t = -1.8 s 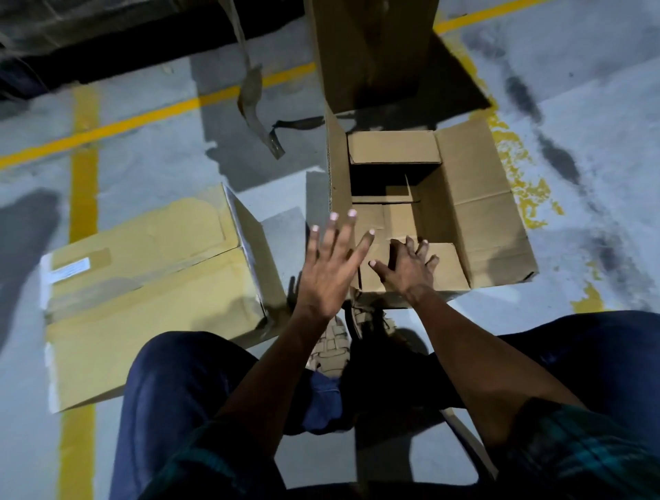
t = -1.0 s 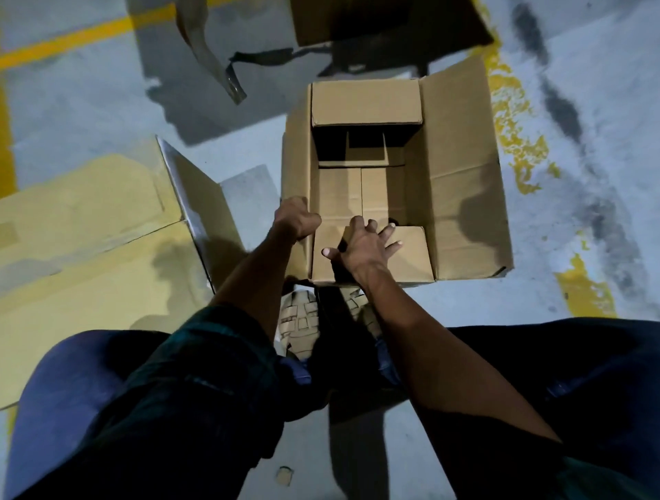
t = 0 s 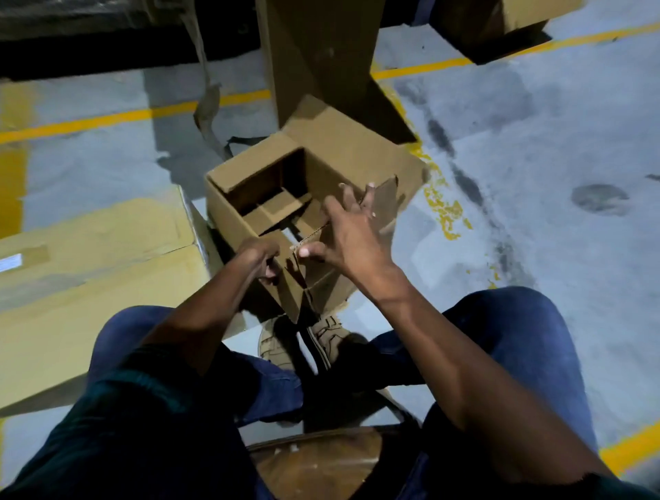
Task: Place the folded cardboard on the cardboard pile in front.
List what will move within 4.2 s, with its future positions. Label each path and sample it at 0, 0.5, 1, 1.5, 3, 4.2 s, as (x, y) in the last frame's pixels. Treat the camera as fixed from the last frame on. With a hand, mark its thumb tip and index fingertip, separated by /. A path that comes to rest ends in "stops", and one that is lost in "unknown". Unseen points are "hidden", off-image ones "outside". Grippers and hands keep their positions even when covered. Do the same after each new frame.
brown cardboard box: (304, 206) (299, 200) (328, 179) (321, 199) (283, 205) (323, 231)
left hand: (277, 254)/(278, 254) (278, 251)/(271, 247) (295, 242)/(293, 243) (291, 221)/(277, 242) (171, 182)/(118, 153) (203, 180)/(193, 193)
right hand: (305, 253)/(323, 216) (339, 233)/(381, 246) (371, 257)/(386, 256) (391, 244)/(403, 245) (380, 267)/(384, 255) (301, 241)/(296, 233)

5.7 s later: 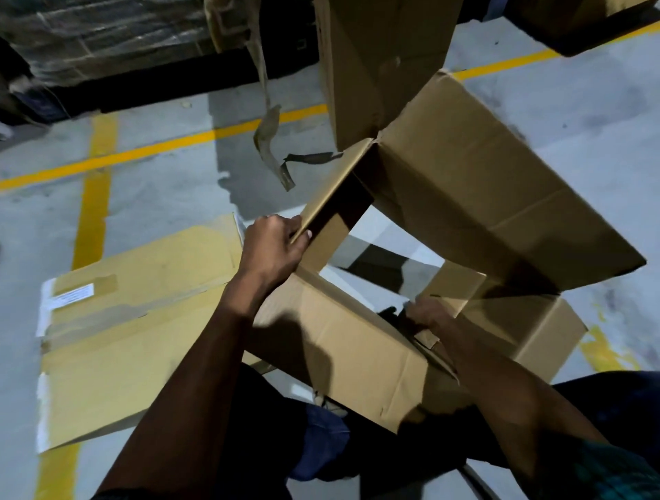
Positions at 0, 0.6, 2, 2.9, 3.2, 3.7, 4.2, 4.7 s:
brown cardboard box: (423, 268) (415, 280) (405, 293) (429, 278) (429, 266) (427, 227) (426, 185) (496, 214)
left hand: (307, 231)/(297, 241) (297, 237)/(296, 235) (276, 253)/(253, 216) (336, 269)/(322, 253) (350, 277)/(338, 260) (389, 264)/(373, 240) (491, 275)/(436, 190) (441, 261)/(456, 219)
right hand: (398, 300)/(407, 302) (326, 246)/(331, 230) (469, 204)/(484, 193) (516, 172)/(526, 173) (523, 157)/(536, 159) (506, 126)/(519, 137) (526, 96)/(543, 111) (557, 128)/(594, 127)

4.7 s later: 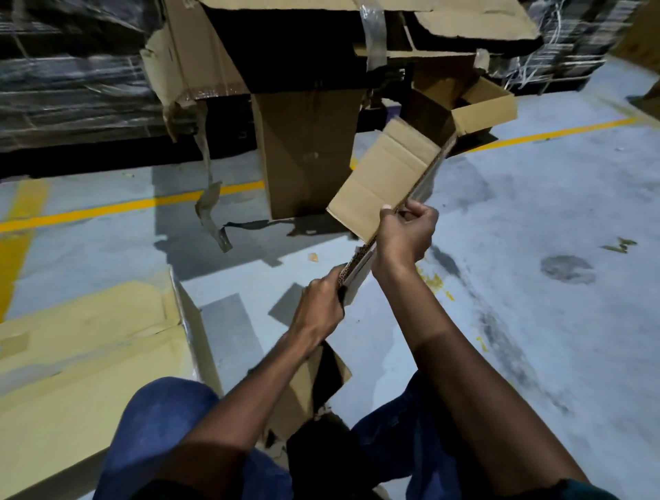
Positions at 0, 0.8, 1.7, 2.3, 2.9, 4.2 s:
brown cardboard box: (366, 258) (314, 325) (310, 322) (341, 317) (359, 314) (298, 319)
left hand: (337, 294)/(345, 264) (321, 305)/(329, 287) (315, 304)/(317, 294) (280, 327)/(252, 270) (247, 313)/(223, 275) (178, 309)/(185, 287)
right hand: (388, 205)/(407, 205) (357, 259)/(373, 245) (328, 314)/(332, 296) (349, 286)/(351, 281) (388, 297)/(385, 286) (426, 331)/(408, 304)

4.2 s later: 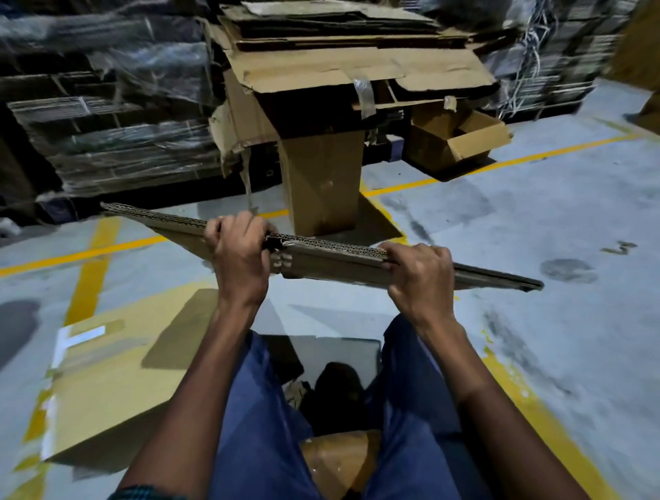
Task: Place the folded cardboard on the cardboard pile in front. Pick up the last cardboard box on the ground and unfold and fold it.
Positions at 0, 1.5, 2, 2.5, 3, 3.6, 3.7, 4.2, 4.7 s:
brown cardboard box: (320, 256) (317, 46) outside outside outside (331, 13) stops
left hand: (256, 253)/(264, 234) outside outside outside outside (312, 3)/outside (320, 8)/outside (342, 16)/(326, 1) outside
right hand: (394, 265)/(382, 249) outside outside outside outside outside outside (367, 10)/(368, 7) outside

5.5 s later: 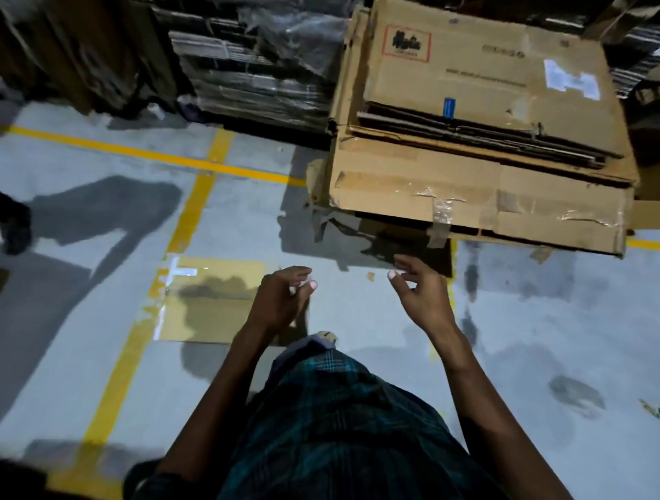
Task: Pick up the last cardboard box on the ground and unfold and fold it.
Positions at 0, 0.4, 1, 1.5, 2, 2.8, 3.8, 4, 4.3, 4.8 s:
yellowish cardboard box with white label: (214, 301) (214, 301) (214, 301) (214, 301) (214, 301) (219, 295) (241, 288) (245, 288) (253, 291) (273, 297)
left hand: (312, 286)/(307, 288) (266, 306)/(269, 297) (257, 307)/(257, 307) (262, 316)/(264, 311) (278, 321)/(279, 313) (242, 328)/(245, 320) (243, 312)/(234, 299) (242, 311)/(234, 313) (256, 321)/(247, 325) (268, 348)/(269, 339)
right hand: (388, 273)/(393, 258) (330, 291)/(333, 280) (288, 312)/(289, 307) (277, 303)/(279, 300) (282, 307)/(290, 300) (254, 317)/(264, 315) (295, 296)/(298, 296) (303, 292)/(304, 295) (275, 296)/(280, 306) (314, 296)/(314, 299)

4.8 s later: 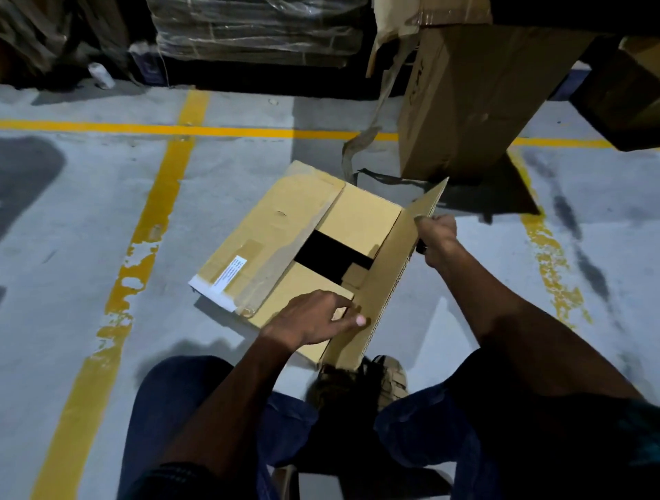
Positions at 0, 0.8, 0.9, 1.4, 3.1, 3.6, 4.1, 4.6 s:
yellowish cardboard box with white label: (320, 263) (336, 268) (333, 268) (325, 263) (330, 263) (341, 265) (356, 261) (358, 266)
left hand: (367, 318)/(351, 311) (386, 348)/(346, 297) (384, 349)/(348, 297) (360, 350)/(352, 299) unknown
right hand: (413, 220)/(415, 226) (395, 290)/(433, 288) (384, 282)/(409, 303) (361, 280)/(376, 299) (377, 290)/(385, 289) (394, 279)/(400, 284) (419, 280)/(422, 279) (418, 283)/(430, 277)

